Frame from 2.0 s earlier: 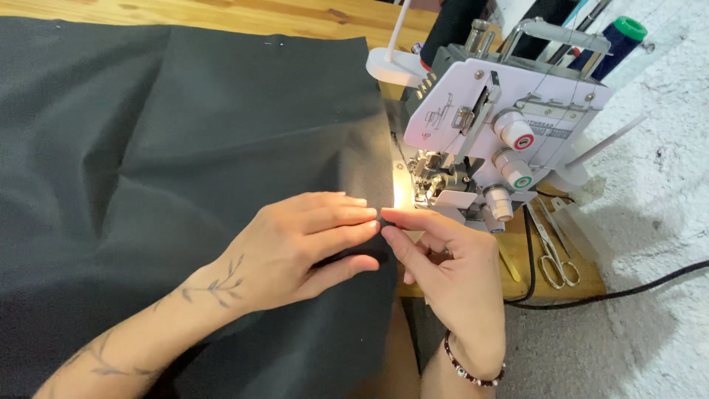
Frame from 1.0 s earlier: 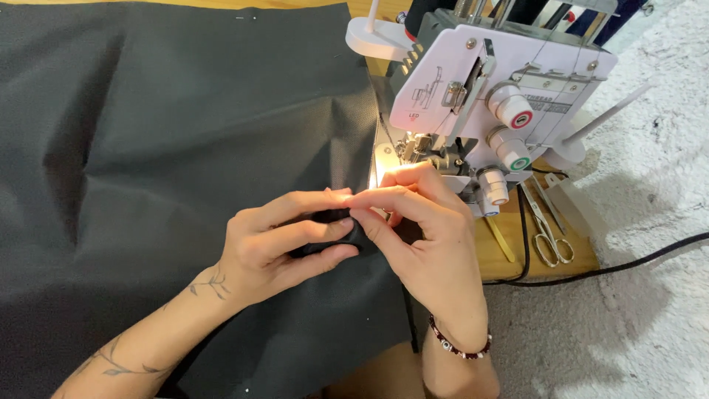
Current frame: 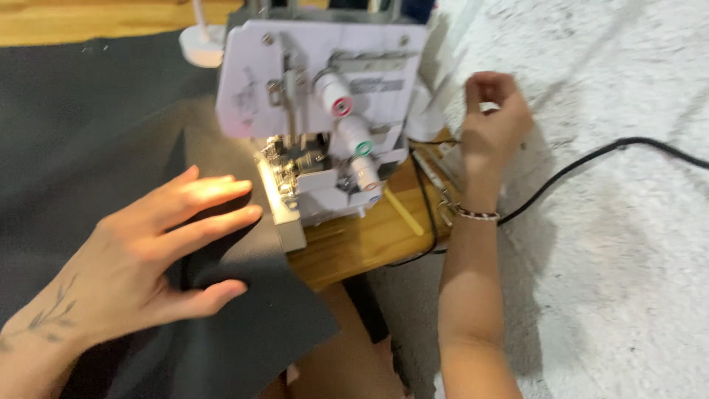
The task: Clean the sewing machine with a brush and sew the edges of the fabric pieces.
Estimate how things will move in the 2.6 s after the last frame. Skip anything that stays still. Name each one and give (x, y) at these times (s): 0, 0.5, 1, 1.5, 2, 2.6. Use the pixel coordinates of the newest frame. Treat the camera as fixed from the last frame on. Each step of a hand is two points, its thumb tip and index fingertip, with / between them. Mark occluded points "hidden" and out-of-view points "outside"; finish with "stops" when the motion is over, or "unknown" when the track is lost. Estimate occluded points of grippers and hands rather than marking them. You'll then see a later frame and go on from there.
black fabric piece: (100, 183) (71, 164) outside outside outside (36, 158)
left hand: (243, 287)/(253, 216) (242, 287)/(256, 214) (238, 295)/(251, 218) (227, 307)/(253, 218) (223, 315)/(258, 217) (235, 293)/(276, 206)
right hand: (470, 85)/(471, 81) (458, 80)/(459, 77) (175, 87)/(175, 96) (250, 63)/(252, 83) (261, 47)/(252, 59) (266, 41)/(252, 45)

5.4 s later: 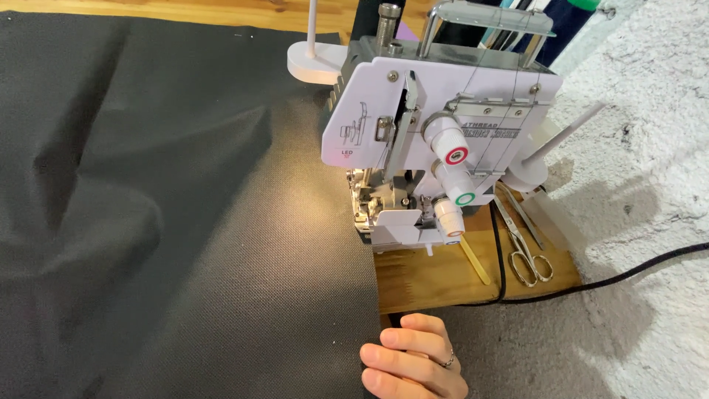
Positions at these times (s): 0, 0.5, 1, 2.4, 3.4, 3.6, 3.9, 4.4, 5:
black fabric piece: (177, 211) (182, 204) (189, 188) (193, 149) (177, 162) (178, 156) (186, 157) (171, 164) (146, 170)
right hand: (389, 379)/(369, 376) (404, 389)/(366, 367) (391, 330)/(372, 338) (371, 293)/(371, 259) (401, 340)/(384, 306) (400, 323)/(379, 297) (388, 315)/(366, 294) (381, 313)/(362, 297) (375, 313)/(360, 303)

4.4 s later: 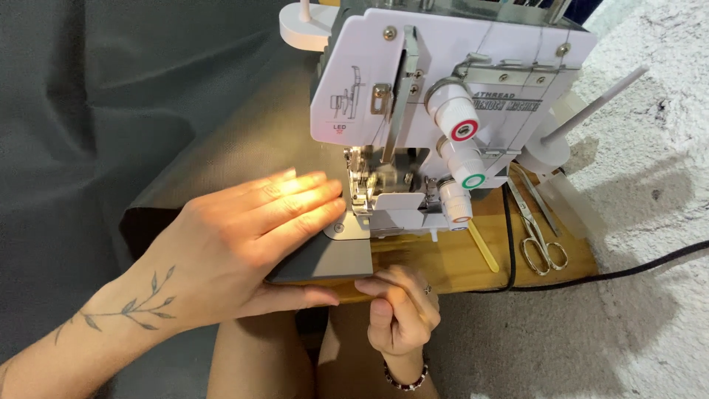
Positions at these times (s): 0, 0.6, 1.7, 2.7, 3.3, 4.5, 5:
black fabric piece: (144, 139) (119, 145) outside outside (53, 259) (73, 235) (110, 235)
left hand: (338, 303)/(342, 203) (337, 315)/(338, 174) outside/(394, 63) (331, 85)/(371, 108) (314, 270)/(311, 180) (295, 300)/(303, 211) (307, 309)/(313, 260)
right hand: (381, 303)/(363, 284) (375, 303)/(361, 290) (166, 350)/(181, 254) (180, 293)/(168, 263) (306, 376)/(306, 346) outside/(335, 356) outside/(343, 367)

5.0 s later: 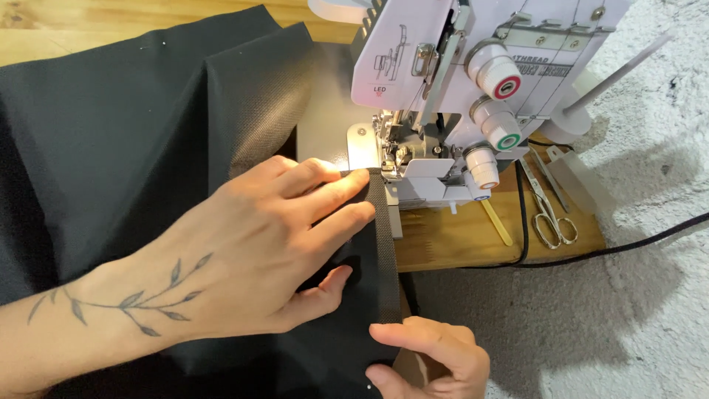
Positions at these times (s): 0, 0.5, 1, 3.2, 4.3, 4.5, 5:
black fabric piece: (155, 194) (169, 205) (169, 205) (209, 254) (168, 273) (125, 198) (177, 203)
left hand: (343, 268)/(348, 221) (361, 264)/(382, 201) (366, 255)/(382, 199) outside/(373, 8) (302, 71)/(319, 102) (372, 251)/(343, 233) (360, 263)/(367, 206)
right hand: (366, 366)/(373, 326) (408, 179)/(430, 191) (411, 166)/(434, 200) (387, 296)/(393, 259) (389, 290)/(398, 258) (390, 294)/(419, 257) (355, 352)/(355, 346)

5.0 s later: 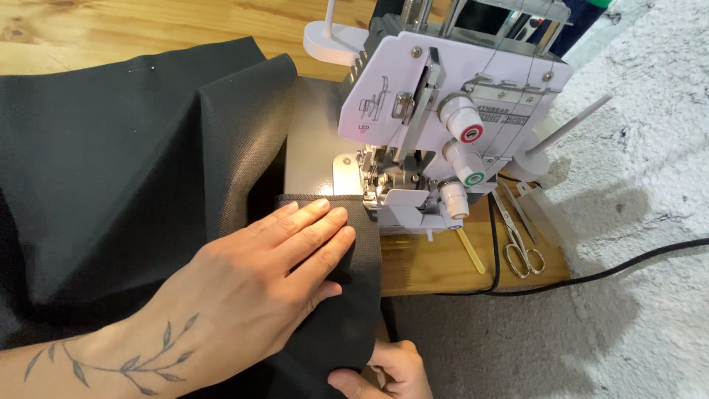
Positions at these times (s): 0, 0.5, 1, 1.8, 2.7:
black fabric piece: (166, 222) (170, 215) (155, 210) (167, 294) (111, 278)
left hand: (341, 286)/(350, 232) (340, 263)/(351, 212) (339, 237)/(344, 195) (336, 200)/(343, 158) (338, 283)/(344, 258)
right hand: (332, 377)/(333, 371) (345, 368)/(346, 361) (355, 338)/(394, 362) (366, 306)/(362, 278) (347, 332)/(335, 318)

